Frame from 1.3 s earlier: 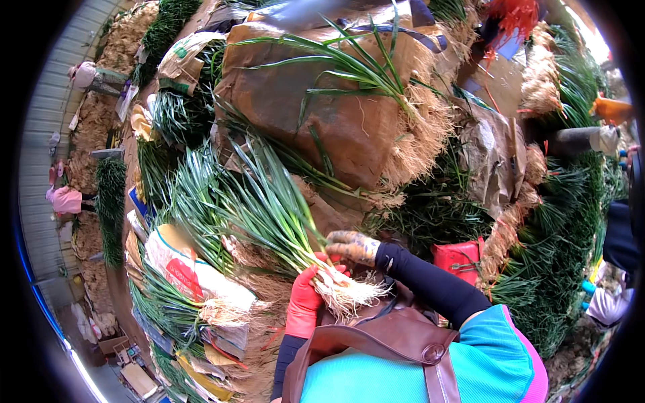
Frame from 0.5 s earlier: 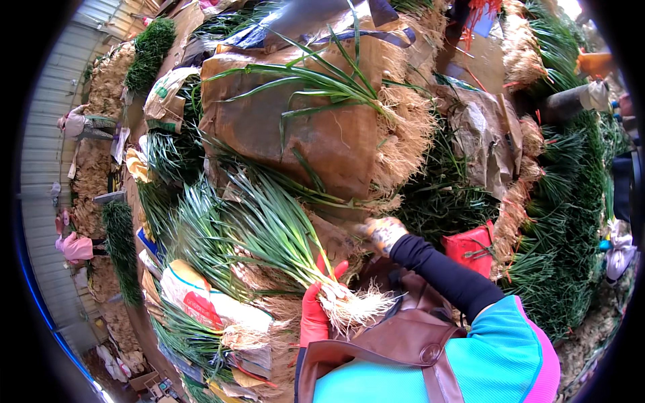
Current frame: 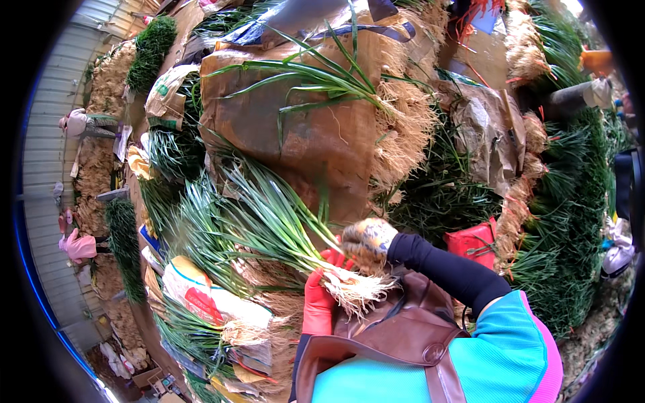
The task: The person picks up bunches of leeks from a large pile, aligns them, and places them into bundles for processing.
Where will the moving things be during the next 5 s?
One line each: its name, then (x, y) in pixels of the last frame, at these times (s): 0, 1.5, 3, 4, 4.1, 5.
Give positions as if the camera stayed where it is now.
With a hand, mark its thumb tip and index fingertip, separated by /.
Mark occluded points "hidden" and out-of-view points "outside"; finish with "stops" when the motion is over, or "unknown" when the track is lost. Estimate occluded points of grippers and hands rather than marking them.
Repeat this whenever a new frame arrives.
bunch of cleaned leeks: (287, 232) (291, 243) (289, 244) (278, 234) (276, 229) (263, 247)
left hand: (320, 270)/(329, 251) (318, 277)/(332, 260) (314, 279)/(326, 269) (328, 241)/(333, 234) (325, 236)/(331, 231) (322, 249)/(332, 241)
right hand: (347, 248)/(349, 244) (349, 247)/(355, 249) (364, 237)/(367, 232) (342, 239)/(333, 227) (347, 230)/(339, 221) (340, 270)/(333, 251)

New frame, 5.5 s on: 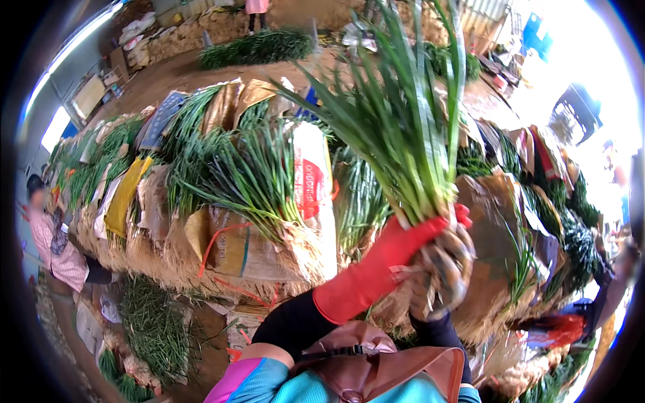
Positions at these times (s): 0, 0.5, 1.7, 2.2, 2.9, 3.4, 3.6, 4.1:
bunch of cleaned leeks: (413, 156) (257, 186) (271, 190) stops
large armful of untrimmed leeks: (361, 199) (361, 199) (361, 199) (361, 199) (373, 193) (418, 221) (405, 219) (399, 222)
left hand: (437, 219)/(448, 206) (298, 212)/(307, 207) (263, 260)/(266, 256) (357, 229)/(348, 213) (367, 223)/(361, 230) (424, 270)/(417, 270) (400, 269)/(397, 264) (322, 251)/(312, 235)
right hand: (413, 259)/(427, 251) (304, 232)/(304, 212) (318, 270)/(321, 245) (379, 242)/(394, 244) (379, 234)/(386, 223) (450, 281)/(464, 263) (386, 252)/(386, 241) (323, 225)/(319, 215)

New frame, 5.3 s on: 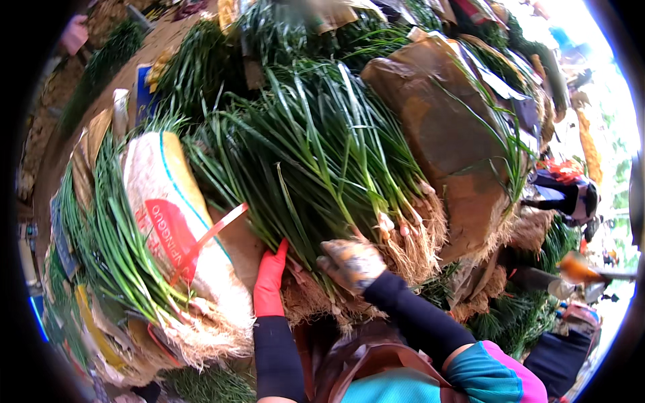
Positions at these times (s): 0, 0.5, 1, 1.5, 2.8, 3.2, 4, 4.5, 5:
large armful of untrimmed leeks: (328, 176) (326, 170) (367, 144) (419, 145) (421, 183) stops
small bunch of leeks: hidden hidden hidden hidden (397, 261) (357, 276) (295, 282) (317, 281) (290, 281)
left hand: (284, 238)/(285, 240) (279, 242)/(293, 242) (351, 232)/(357, 227) (359, 217)/(362, 212) (403, 290)/(410, 289) (366, 303)/(374, 308) (320, 311)/(330, 298) (330, 308)/(341, 303) (305, 300)/(315, 303)
right hand: (332, 252)/(337, 237) (368, 214)/(370, 200) (470, 185)/(471, 162) (472, 175)/(458, 149) (427, 318)/(435, 314) (385, 299)/(386, 298) (360, 296)/(363, 290) (349, 305)/(345, 299) (339, 292)/(334, 290)

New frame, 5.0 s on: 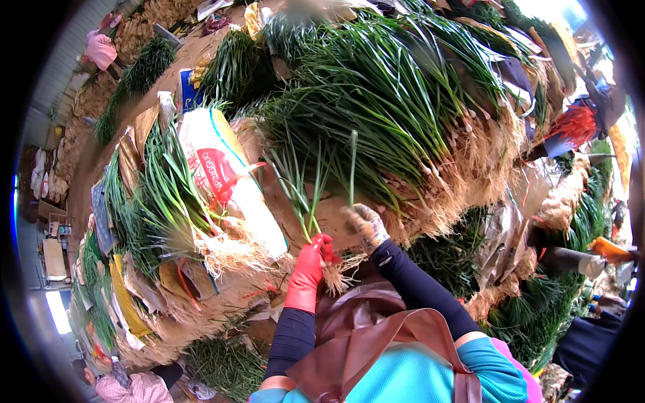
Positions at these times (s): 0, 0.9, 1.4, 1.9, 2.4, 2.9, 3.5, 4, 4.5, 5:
small bunch of leeks: (307, 217) (293, 206) (311, 202) (273, 188) (301, 206) (296, 211) (313, 214) (327, 211) (313, 213) (306, 217)
left hand: (320, 235)/(329, 239) (297, 228)/(312, 216) (329, 240)/(331, 239) (290, 205)/(298, 195) (310, 227)/(321, 227) (314, 234)/(326, 236) (321, 239)/(328, 241) (329, 238)/(338, 245) (332, 236)/(340, 231) (324, 234)/(333, 224)
right hand: (346, 214)/(342, 214) (328, 211)/(326, 214) (324, 209)/(324, 208) (365, 276)/(370, 272) (331, 230)/(330, 236) (334, 225)/(333, 222) (347, 228)/(345, 232) (348, 230)/(351, 224) (375, 212)/(375, 207) (402, 228)/(404, 225)

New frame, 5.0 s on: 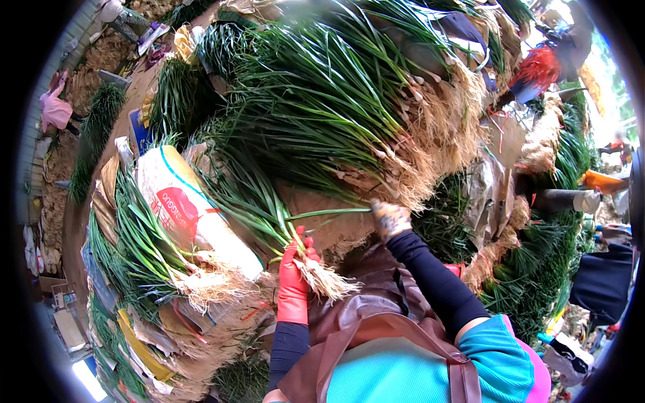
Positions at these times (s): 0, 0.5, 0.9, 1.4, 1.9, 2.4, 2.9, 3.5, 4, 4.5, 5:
small bunch of leeks: (274, 230) (285, 241) (287, 242) (298, 235) (287, 243) (294, 250) (295, 250) (300, 246) (299, 245) (305, 243) (306, 250)
left hand: (295, 243)/(303, 230) (304, 266)/(311, 258) (309, 272)/(312, 252) (316, 258)/(329, 253) (313, 269)/(321, 264) (329, 288)/(337, 277) (322, 283)/(336, 274) (340, 280)/(340, 271) (342, 283)/(341, 276) (348, 284)/(343, 282) (339, 285)/(342, 279)
right hand: (375, 216)/(377, 213) (356, 216)/(355, 215) (397, 224)/(397, 224) (340, 266)/(350, 263) (306, 238)/(316, 233) (312, 244)/(317, 237) (327, 243)/(328, 246) (323, 270)/(322, 264) (319, 272)/(325, 260) (324, 270)/(317, 260) (335, 256)/(336, 254)

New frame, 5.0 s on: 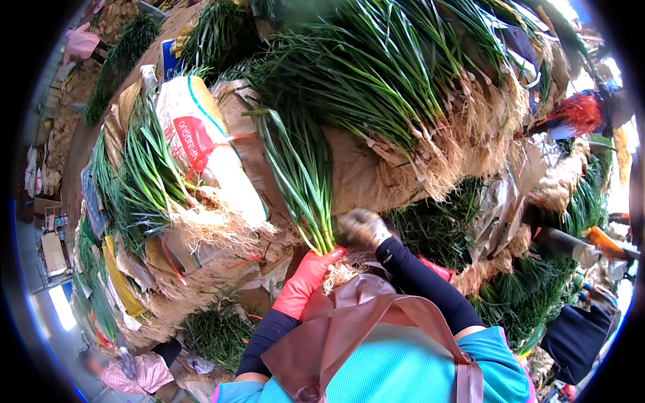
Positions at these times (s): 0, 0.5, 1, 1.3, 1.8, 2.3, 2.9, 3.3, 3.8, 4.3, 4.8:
small bunch of leeks: (313, 212) (303, 202) (321, 190) (300, 182) (311, 182) (317, 185) (310, 193) (310, 188) (307, 195) (311, 196) (318, 192)
left hand: (339, 255)/(342, 250) (328, 247)/(323, 225) (347, 224)/(350, 219) (322, 211)/(332, 192) (330, 209)/(337, 193) (341, 214)/(348, 209) (339, 228)/(337, 223) (328, 225)/(340, 210) (321, 231)/(327, 221) (321, 236)/(333, 214) (329, 229)/(339, 215)
right hand: (342, 224)/(344, 223) (402, 194)/(408, 188) (377, 207)/(375, 197) (371, 160)/(372, 161) (380, 163)/(382, 162) (349, 185)/(358, 183) (355, 203)/(355, 205) (369, 168)/(373, 171) (337, 188)/(332, 192) (377, 158)/(378, 161) (350, 193)/(347, 197)

